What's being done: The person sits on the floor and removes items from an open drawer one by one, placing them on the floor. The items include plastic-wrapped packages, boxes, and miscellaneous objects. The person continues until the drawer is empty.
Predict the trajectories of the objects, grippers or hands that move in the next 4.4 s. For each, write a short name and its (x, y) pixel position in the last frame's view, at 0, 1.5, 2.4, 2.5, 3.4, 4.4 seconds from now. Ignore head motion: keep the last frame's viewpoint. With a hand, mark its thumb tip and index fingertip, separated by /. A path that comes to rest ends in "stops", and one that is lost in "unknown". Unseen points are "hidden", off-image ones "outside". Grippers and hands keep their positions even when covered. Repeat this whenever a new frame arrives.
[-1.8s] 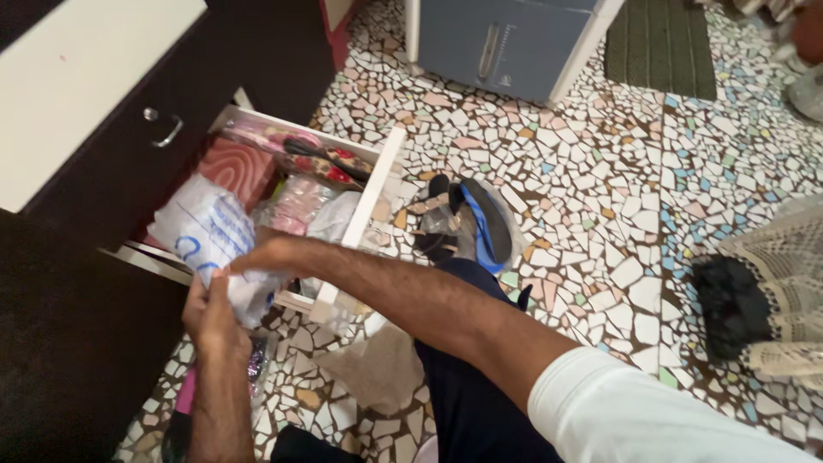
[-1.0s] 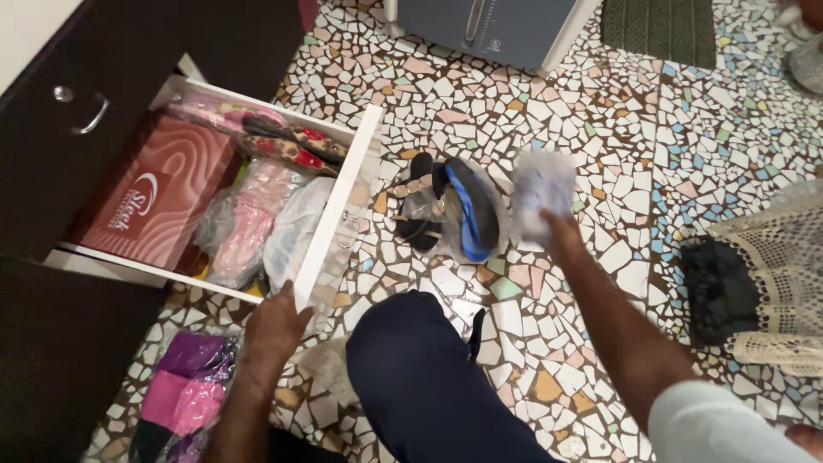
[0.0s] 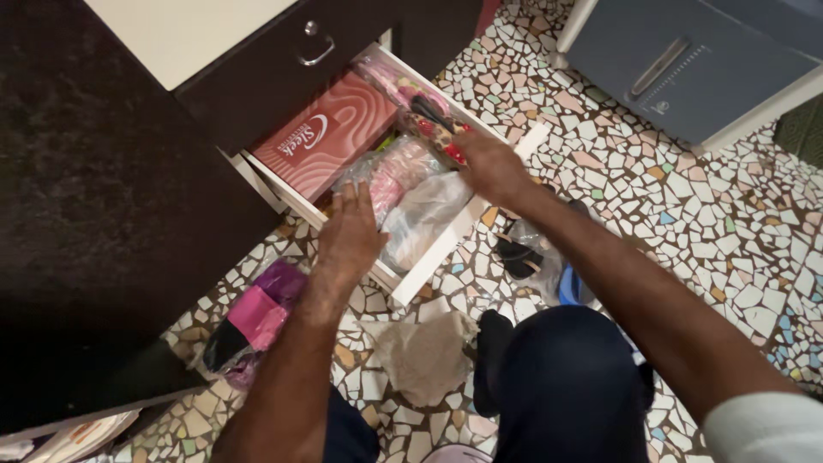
red floral sandals with tan soles: (435, 126) (424, 132) (389, 149) (393, 152) (477, 100) (608, 314)
left hand: (390, 237)/(358, 179) (387, 235)/(363, 184) (378, 182)/(365, 152) (370, 184)/(362, 156) (412, 186)/(398, 161) (428, 270)/(435, 233)
right hand: (461, 170)/(450, 138) (441, 149)/(445, 124) (419, 126)/(407, 125) (425, 129)/(415, 129) (467, 125)/(508, 73) (617, 313)/(627, 316)

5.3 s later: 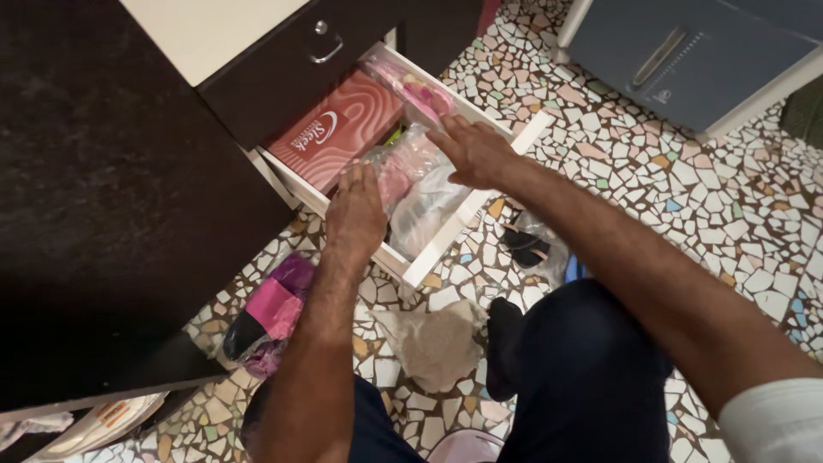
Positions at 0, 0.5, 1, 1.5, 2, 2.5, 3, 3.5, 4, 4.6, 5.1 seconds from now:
pink flip-flops in clear wrap: (409, 85) (409, 85) (409, 85) (407, 78) (408, 70) (415, 65) (445, 120) (438, 133) (436, 134) (398, 125) (342, 148)
left hand: (379, 208)/(366, 163) (384, 210)/(371, 161) (395, 194)/(375, 146) (393, 195)/(370, 148) (390, 191)/(367, 146) (385, 192)/(367, 150) (390, 199)/(371, 155) (393, 198)/(379, 159) (396, 198)/(380, 158) (394, 150)/(386, 150) (343, 158)/(372, 162)
right hand: (448, 180)/(429, 132) (442, 178)/(445, 144) (426, 143)/(447, 116) (425, 123)/(456, 97) (424, 112)/(455, 91) (440, 90)/(459, 58) (473, 136)/(495, 108) (462, 164)/(479, 150) (458, 155)/(477, 127) (417, 158)/(438, 123) (368, 181)/(381, 127)

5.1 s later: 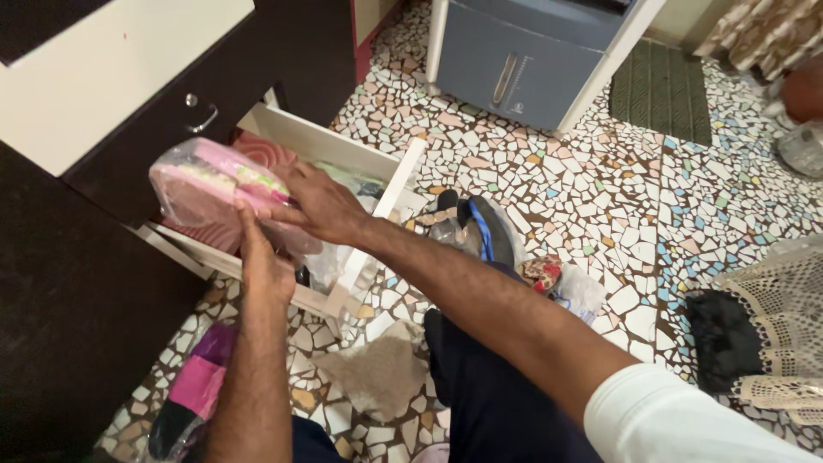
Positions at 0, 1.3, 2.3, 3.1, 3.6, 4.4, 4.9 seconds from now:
pink flip-flops in clear wrap: (229, 195) (262, 183) (505, 173) (526, 247) (525, 258) stops
plain white bag of footwear: (328, 261) (328, 261) (328, 261) (328, 261) (328, 237) (345, 231) (316, 189)
left hand: (239, 208)/(272, 208) (255, 209)/(272, 203) (401, 206)/(370, 188) (368, 307)/(344, 269) (352, 312)/(328, 298) (300, 281)/(291, 272) (304, 255)/(274, 229)
right hand: (263, 220)/(268, 171) (292, 185)/(291, 146) (507, 202)/(533, 184) (506, 216)/(519, 202) (350, 263)/(319, 248) (326, 283)/(304, 277) (336, 202)/(327, 146)

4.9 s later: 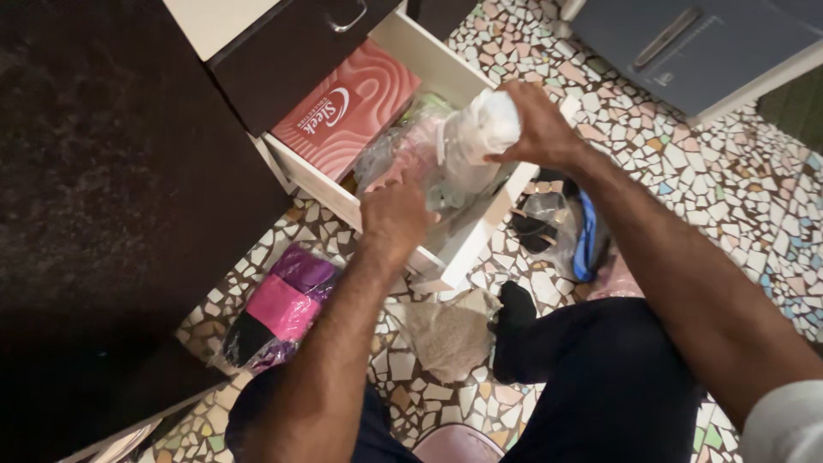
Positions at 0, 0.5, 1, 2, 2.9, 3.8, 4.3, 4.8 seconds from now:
plain white bag of footwear: (473, 144) (550, 147) (528, 159) (495, 125) (501, 120) (673, 154) (609, 218) (608, 231)
left hand: (439, 216)/(409, 177) (485, 199)/(432, 141) (446, 178)/(426, 154) (487, 189)/(420, 154) (417, 141)/(412, 130) (577, 172)/(552, 142) (536, 206)/(518, 171) (467, 207)/(444, 150)
right hand: (486, 163)/(497, 94) (610, 152)/(612, 100) (594, 159)/(588, 106) (496, 146)/(509, 132) (478, 146)/(507, 113) (643, 182)/(698, 155) (577, 234)/(620, 212) (533, 148)/(546, 110)

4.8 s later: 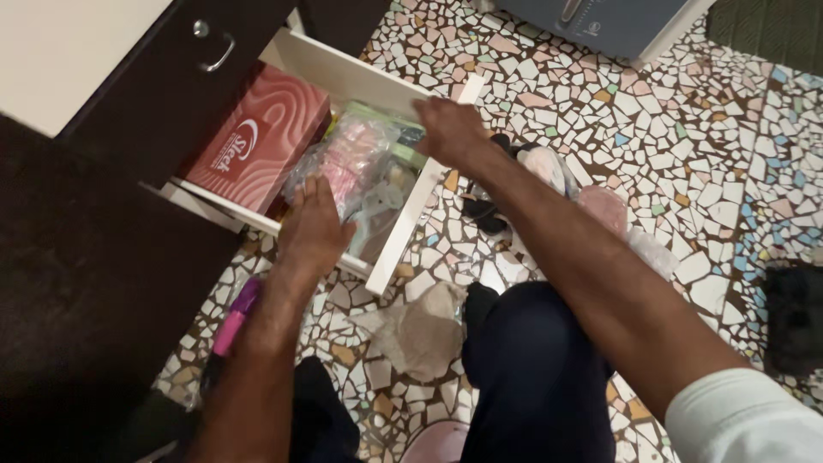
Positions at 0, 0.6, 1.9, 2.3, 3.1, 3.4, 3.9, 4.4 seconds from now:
light pink sandals in loose clear bag: (345, 161) (345, 161) (330, 181) (337, 184) (332, 171) (334, 173) (355, 127) (403, 137)
left hand: (356, 226)/(318, 177) (299, 261)/(264, 210) (288, 250)/(263, 207) (293, 250)/(266, 207) (292, 250)/(262, 206) (291, 242)/(259, 203) (305, 180)/(325, 178) (394, 200)/(359, 152)
right hand: (416, 149)/(419, 108) (320, 244)/(305, 204) (314, 236)/(330, 237) (317, 223)/(342, 232) (308, 198)/(358, 207) (329, 180)/(358, 187) (378, 143)/(373, 137) (410, 178)/(421, 123)

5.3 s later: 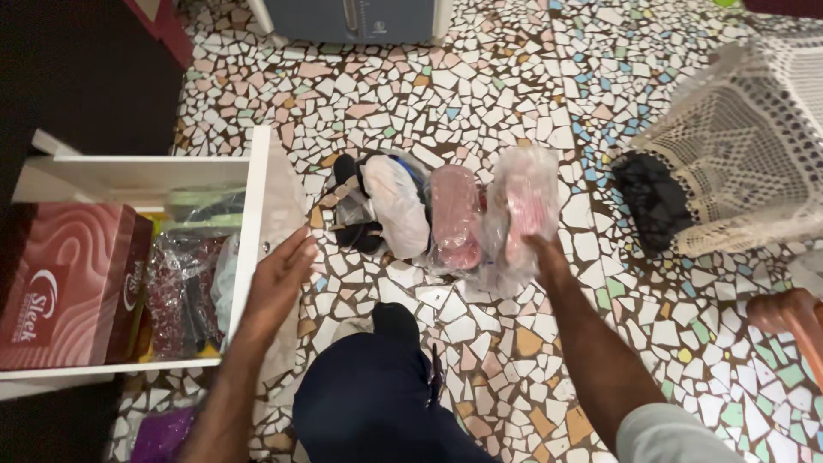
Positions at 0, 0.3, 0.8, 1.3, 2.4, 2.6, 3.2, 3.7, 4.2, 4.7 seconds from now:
light pink sandals in loose clear bag: (525, 212) (505, 222) (463, 234) (463, 234) (463, 234) (463, 234) (463, 234) (463, 234) (463, 234) hidden
pale green plastic bag bundle: (226, 283) (226, 283) (226, 283) (226, 283) (232, 303) (233, 301) (237, 289) (241, 294) (233, 290) (88, 265)
left hand: (313, 253)/(302, 233) (214, 306)/(186, 275) (143, 356)/(76, 324) (110, 365)/(60, 330) (102, 380)/(60, 341) (100, 378)/(56, 342) (90, 388)/(48, 354) (105, 385)/(47, 356) (93, 380)/(45, 356) (95, 357)/(10, 344)
right hand: (527, 237)/(528, 236) (499, 229)/(543, 218) (131, 265)/(71, 265) (184, 296)/(171, 283) (235, 310)/(195, 312) (244, 313)/(204, 316) (229, 310)/(212, 309) (222, 301)/(216, 296) (229, 295)/(220, 291) (126, 259)/(80, 238)

